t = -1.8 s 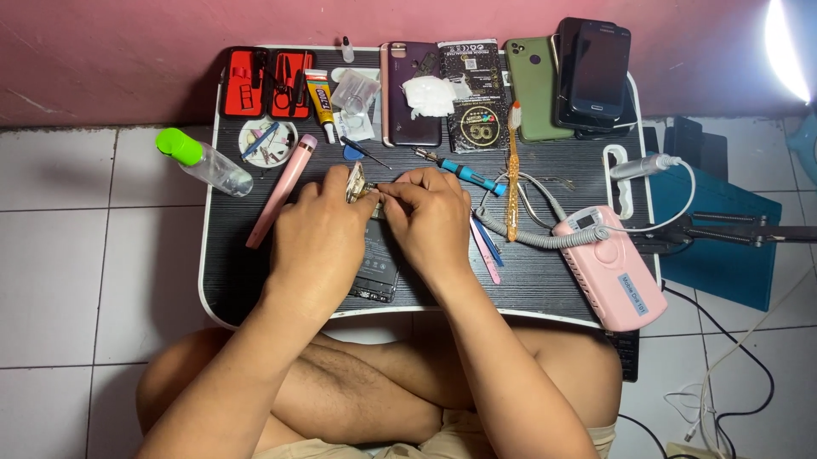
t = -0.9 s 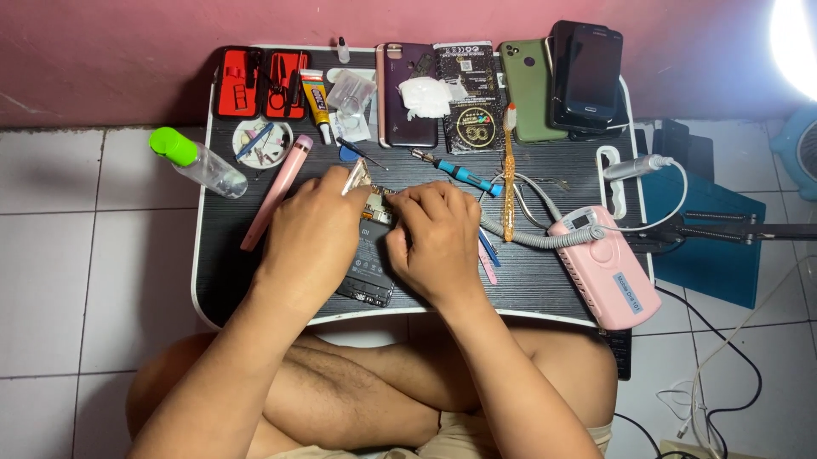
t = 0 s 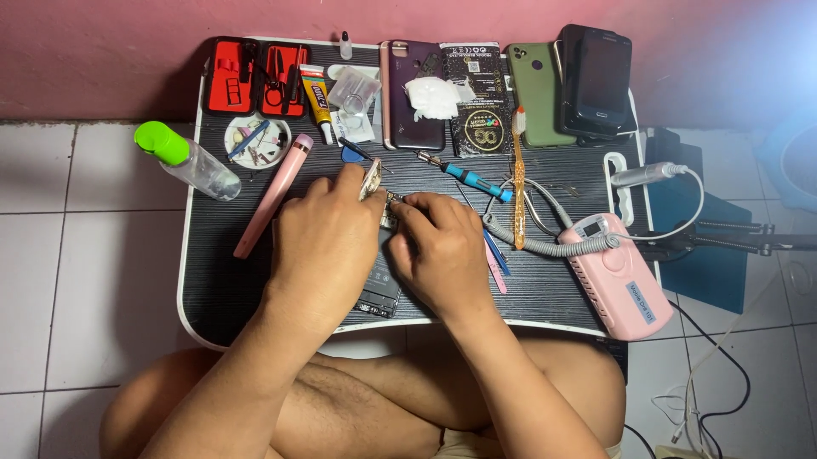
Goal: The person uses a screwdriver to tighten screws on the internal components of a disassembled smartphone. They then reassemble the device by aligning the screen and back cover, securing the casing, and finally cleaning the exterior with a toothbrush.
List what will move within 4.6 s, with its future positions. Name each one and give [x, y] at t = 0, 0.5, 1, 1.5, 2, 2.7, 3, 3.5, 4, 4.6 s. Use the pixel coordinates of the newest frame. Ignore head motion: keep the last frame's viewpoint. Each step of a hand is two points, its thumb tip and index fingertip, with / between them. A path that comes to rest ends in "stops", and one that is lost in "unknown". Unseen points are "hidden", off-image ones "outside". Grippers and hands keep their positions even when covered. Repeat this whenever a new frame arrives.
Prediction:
left hand: [369, 211]/[378, 200] [373, 213]/[381, 201] [372, 215]/[381, 202] [365, 214]/[372, 208] [370, 214]/[379, 206] [378, 209]/[365, 213] stops

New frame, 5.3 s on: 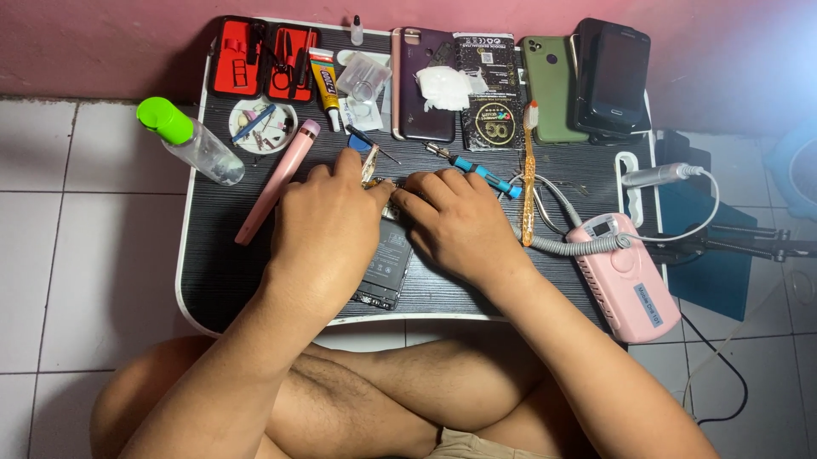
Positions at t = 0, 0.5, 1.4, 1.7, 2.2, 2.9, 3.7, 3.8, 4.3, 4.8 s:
smartphone with rose-gold back cover: [389, 249] [389, 247] [381, 234] [372, 226] [392, 231] [374, 208] [402, 231] [404, 236] [412, 243] [415, 241]
left hand: [377, 197]/[379, 193] [352, 206]/[385, 146] [373, 216]/[352, 165] [358, 211]/[339, 168] [377, 214]/[374, 154] [373, 225]/[367, 162] [402, 252]/[397, 173] [405, 262]/[404, 181] [418, 274]/[411, 195] [415, 261]/[407, 181]
right hand: [411, 217]/[398, 194] [447, 172]/[437, 172] [394, 254]/[419, 240] [377, 248]/[390, 233] [408, 260]/[424, 234] [375, 277]/[392, 218] [409, 299]/[419, 238] [415, 304]/[422, 235] [410, 297]/[422, 234] [416, 286]/[441, 237]

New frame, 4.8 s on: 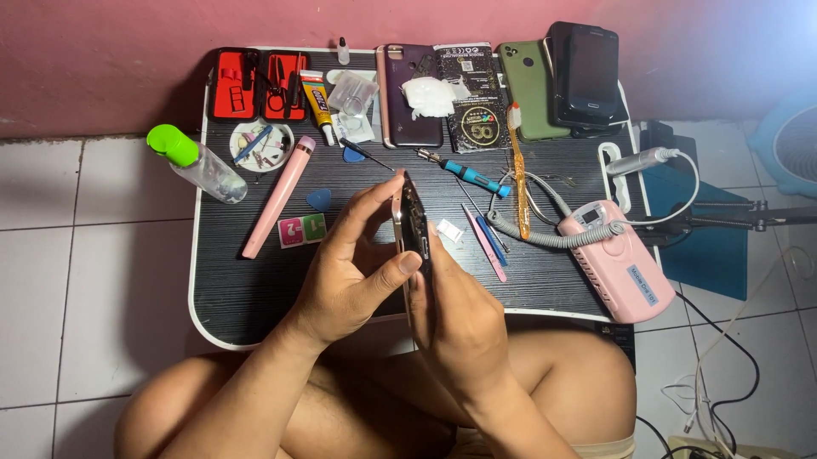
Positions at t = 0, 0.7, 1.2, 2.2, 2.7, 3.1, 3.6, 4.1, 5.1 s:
smartphone with rose-gold back cover: [412, 236] [404, 239] [411, 238] [399, 249] [387, 263] [389, 287] [422, 262] [412, 259] [432, 261]
left hand: [414, 254]/[400, 181] [401, 283]/[391, 187] [409, 270]/[403, 195] [337, 225]/[345, 208] [362, 233]/[375, 240] [363, 208]/[369, 200] [406, 293]/[426, 242] [397, 260]/[411, 250] [421, 266]/[416, 260]
right hand: [417, 278]/[436, 231] [413, 292]/[415, 235] [417, 292]/[417, 237] [449, 269]/[436, 258] [430, 275]/[421, 253] [437, 319]/[426, 272] [452, 267]/[440, 252] [429, 264]/[425, 252] [484, 269]/[483, 266]

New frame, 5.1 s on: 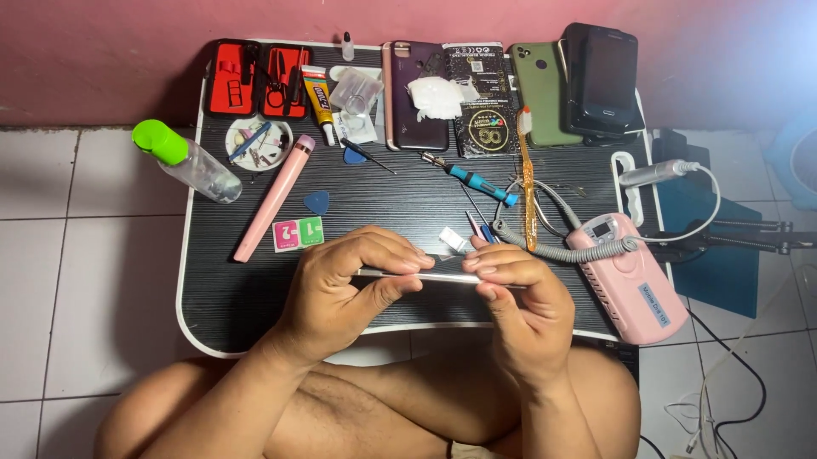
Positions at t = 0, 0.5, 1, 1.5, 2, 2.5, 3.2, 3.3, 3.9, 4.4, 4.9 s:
smartphone with rose-gold back cover: [431, 274] [421, 266] [436, 298] [407, 276] [406, 272] [410, 271] [359, 231] [357, 226] [354, 225] [385, 226] [379, 254]
left hand: [419, 281]/[414, 274] [368, 273]/[388, 243] [419, 316]/[428, 291] [386, 275]/[402, 263] [373, 290]/[409, 272] [302, 235]/[329, 234] [378, 237]/[380, 218] [372, 230]/[379, 230] [365, 227]/[382, 225] [344, 205]/[392, 215] [385, 248]/[390, 222]
right hand: [487, 284]/[486, 281] [501, 283]/[499, 280] [457, 302]/[459, 287] [440, 300]/[462, 251] [440, 302]/[440, 286] [448, 308]/[473, 266] [432, 296]/[428, 249] [413, 298]/[422, 252] [389, 291]/[387, 298] [446, 267]/[435, 285] [491, 166]/[474, 150]

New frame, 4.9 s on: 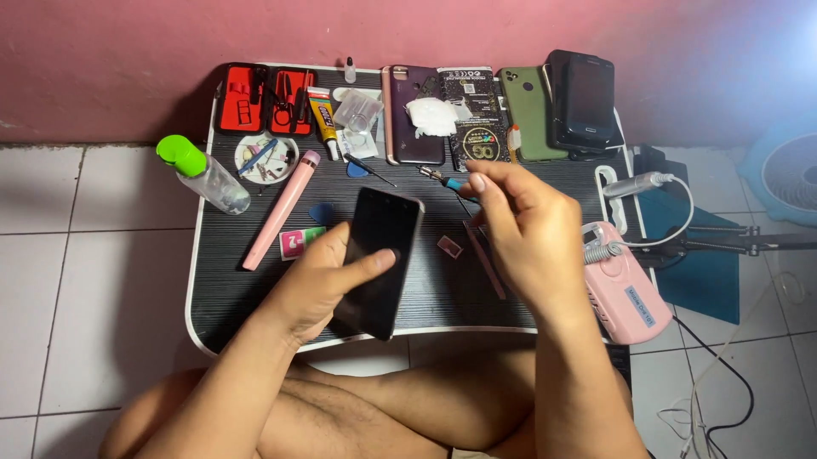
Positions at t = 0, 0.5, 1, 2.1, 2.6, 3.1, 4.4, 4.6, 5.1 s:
smartphone with rose-gold back cover: [379, 263] [335, 224] [355, 245] [370, 260] [395, 259] [400, 265] [398, 275] [400, 277] [387, 268]
small SIM card tray: [449, 246] [442, 242] [448, 260] [434, 283] [416, 301] [414, 294] [414, 297] [414, 296] hidden
left hand: [385, 257]/[389, 233] [341, 213]/[346, 202] [355, 229]/[373, 197] [376, 241]/[391, 208] [400, 242]/[414, 208] [402, 246]/[404, 204] [407, 254]/[419, 220] [408, 251]/[408, 219] [394, 246]/[391, 211]
right hand: [483, 179]/[467, 165] [446, 248]/[453, 241] [438, 256]/[444, 257] [431, 280]/[429, 277] [431, 316]/[421, 306] [431, 307]/[419, 306] [423, 308]/[420, 304] [410, 304]/[414, 311] [417, 283]/[411, 287]

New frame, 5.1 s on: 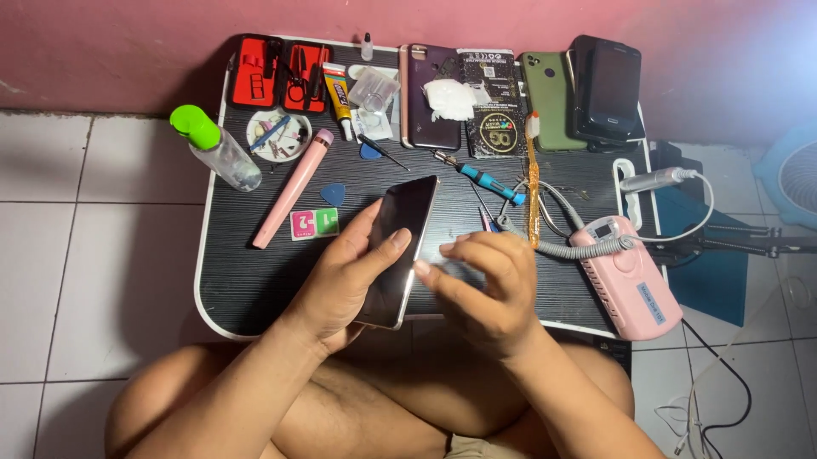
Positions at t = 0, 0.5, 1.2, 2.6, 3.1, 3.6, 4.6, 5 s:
smartphone with rose-gold back cover: [397, 252] [389, 262] [361, 259] [385, 261] [410, 266] [420, 283] [430, 299] [435, 303]
thin black screwdriver: [383, 152] [364, 146] hidden [433, 160] [456, 167] [461, 181] [474, 202] [471, 206]
left hand: [407, 229]/[402, 194] [418, 261]/[420, 221] [360, 269]/[376, 219] [372, 241]/[380, 200] [397, 247]/[406, 206] [411, 252]/[425, 215] [428, 265]/[446, 233] [431, 265]/[441, 251]
right hand: [429, 268]/[423, 272] [383, 166]/[385, 156] [291, 128]/[274, 117] [424, 189]/[453, 111] [437, 205]/[474, 120] [479, 176]/[474, 131] [483, 182]/[492, 144] [481, 189]/[488, 166]

